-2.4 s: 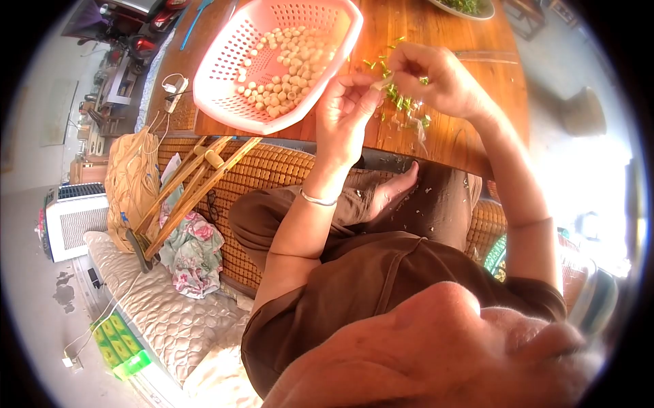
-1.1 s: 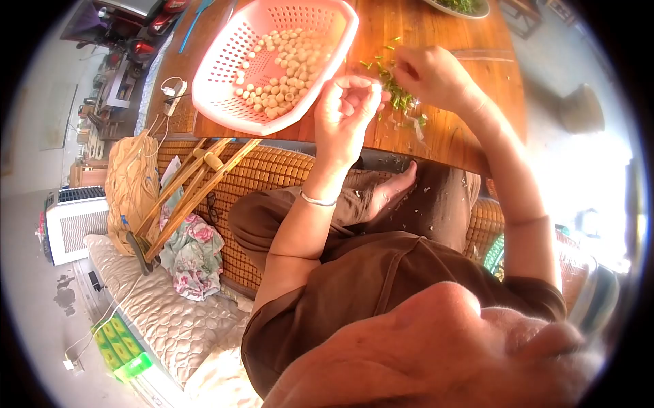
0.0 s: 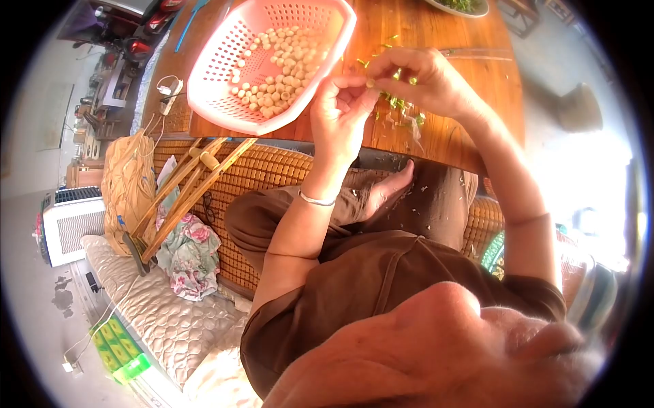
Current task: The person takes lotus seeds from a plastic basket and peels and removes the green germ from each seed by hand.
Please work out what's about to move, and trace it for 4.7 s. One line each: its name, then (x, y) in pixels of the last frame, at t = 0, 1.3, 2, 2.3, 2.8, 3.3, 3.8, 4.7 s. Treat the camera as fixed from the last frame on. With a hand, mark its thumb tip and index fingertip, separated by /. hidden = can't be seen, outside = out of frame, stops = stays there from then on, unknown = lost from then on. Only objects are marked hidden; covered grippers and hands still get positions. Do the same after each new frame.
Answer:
left hand: (377, 94)/(365, 80) (376, 94)/(369, 89) (364, 88)/(363, 78) (364, 86)/(362, 79) (359, 86)/(357, 74) (380, 93)/(370, 84) stops
right hand: (382, 84)/(374, 74) (381, 93)/(379, 86) (384, 68)/(373, 72) (382, 82)/(379, 79) (387, 84)/(381, 81) (383, 83)/(382, 80) (386, 82)/(381, 81) (394, 47)/(390, 45)

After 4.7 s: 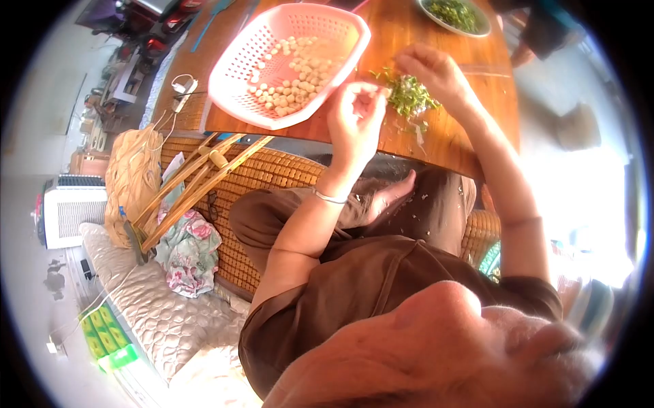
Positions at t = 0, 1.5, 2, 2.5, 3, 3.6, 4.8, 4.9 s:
pale lotus seed: (386, 92) (363, 49) (379, 84) (378, 89) (375, 96) (378, 94) (375, 91) (371, 92)
left hand: (385, 98)/(377, 93) (356, 65)/(354, 52) (378, 94)/(374, 83) (374, 98)/(370, 88) (371, 105)/(367, 97) (379, 101)/(370, 100) (376, 101)/(369, 89) (374, 100)/(367, 89)
right hand: (403, 60)/(398, 59) (394, 71)/(388, 77) (385, 89)/(383, 86) (385, 91)/(382, 89) (382, 101)/(382, 97) (387, 96)/(389, 91) (384, 93)/(382, 84) (384, 96)/(381, 85)

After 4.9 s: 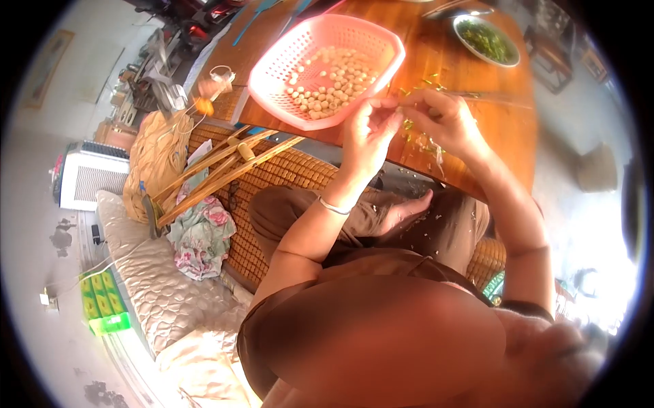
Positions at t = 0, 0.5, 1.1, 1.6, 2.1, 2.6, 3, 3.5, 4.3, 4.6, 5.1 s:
pale lotus seed: (400, 108) (399, 116) (398, 117) (401, 124) (399, 124) (403, 114) (407, 116) (405, 116) (424, 103) (424, 100) hidden
green lotus germ: hidden hidden hidden hidden hidden hidden (408, 122) (404, 124) (419, 99) (415, 93) hidden
left hand: (401, 116)/(396, 105) (394, 123)/(393, 117) (395, 123)/(392, 120) (395, 129)/(394, 127) (396, 128)/(391, 125) (385, 114)/(392, 111) (401, 122)/(401, 116) (402, 121)/(396, 116) (417, 105)/(417, 103) (411, 99)/(414, 102) (411, 118)/(409, 112)
right hand: (410, 113)/(409, 103) (409, 119)/(405, 110) (404, 121)/(407, 115) (412, 126)/(409, 122) (409, 125)/(409, 125) (419, 105)/(408, 104) (413, 109)/(405, 109) (412, 109)/(407, 115) (424, 90)/(410, 100) (424, 88)/(413, 99) (443, 77)/(437, 81)

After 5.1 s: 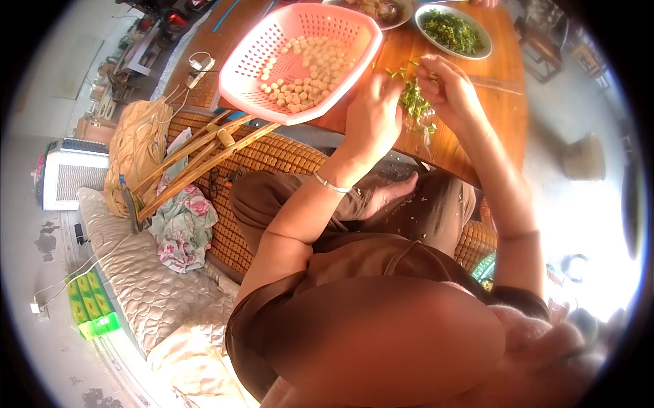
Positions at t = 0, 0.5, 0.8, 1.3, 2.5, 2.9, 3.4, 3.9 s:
pale lotus seed: hidden hidden hidden (329, 42) (392, 96) stops
left hand: (399, 98)/(396, 91) (313, 72)/(319, 69) (300, 57)/(298, 55) (322, 42)/(327, 39) (388, 105)/(384, 95) (385, 105)/(382, 95) (387, 108)/(382, 100) (378, 99)/(380, 89)
right hand: (432, 58)/(425, 62) (424, 62)/(417, 69) (415, 68)/(411, 83) (409, 71)/(401, 81) (401, 93)/(397, 94) (398, 94)/(395, 94) (399, 99)/(400, 96) (404, 85)/(405, 87)

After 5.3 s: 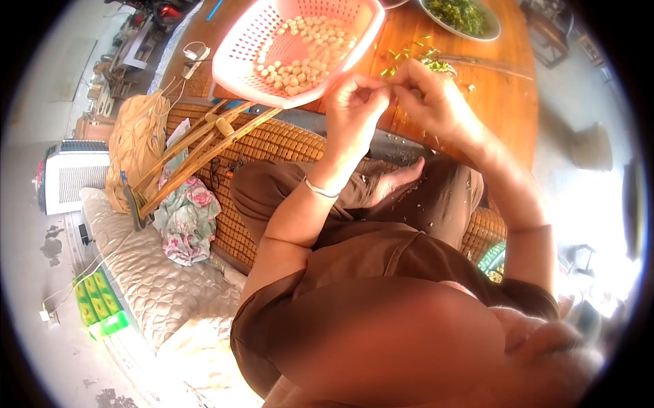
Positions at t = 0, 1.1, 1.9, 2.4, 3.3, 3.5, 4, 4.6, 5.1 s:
pale lotus seed: (390, 87) (400, 77) (406, 74) hidden hidden hidden hidden hidden hidden
pale lotus seed: hidden hidden hidden hidden (334, 34) (338, 32) (399, 70) (393, 73) (396, 76)
left hand: (388, 89)/(385, 85) (389, 86)/(396, 77) (390, 86)/(390, 84) (387, 75)/(389, 81) (336, 46)/(328, 37) (336, 36)/(330, 32) (382, 71)/(395, 69) (390, 79)/(388, 70) (391, 85)/(388, 79)
right hand: (400, 92)/(400, 85) (418, 67)/(405, 63) (413, 66)/(401, 72) (410, 63)/(406, 68) (419, 50)/(416, 63) (421, 48)/(416, 61) (417, 61)/(410, 66) (407, 71)/(401, 70) (405, 76)/(410, 74)

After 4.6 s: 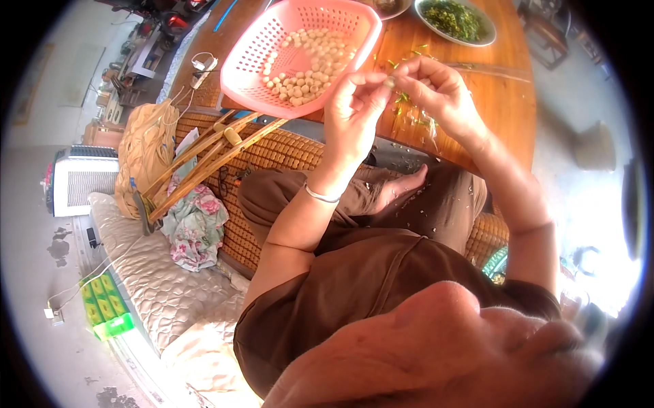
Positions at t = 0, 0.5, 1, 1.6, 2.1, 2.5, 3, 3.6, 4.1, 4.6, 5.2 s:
left hand: (387, 88)/(384, 80) (388, 94)/(385, 88) (386, 91)/(382, 86) (389, 94)/(384, 88) (378, 88)/(381, 78) (380, 90)/(380, 80) (392, 96)/(391, 89) (382, 91)/(383, 87) (386, 94)/(382, 94) stops
right hand: (402, 80)/(397, 79) (401, 85)/(406, 83) (398, 84)/(400, 80) (401, 86)/(406, 85) (399, 79)/(402, 79) (393, 89)/(392, 80) (428, 46)/(422, 40) (396, 91)/(392, 80) (398, 92)/(392, 82) (396, 98)/(395, 88) (396, 95)/(394, 90)

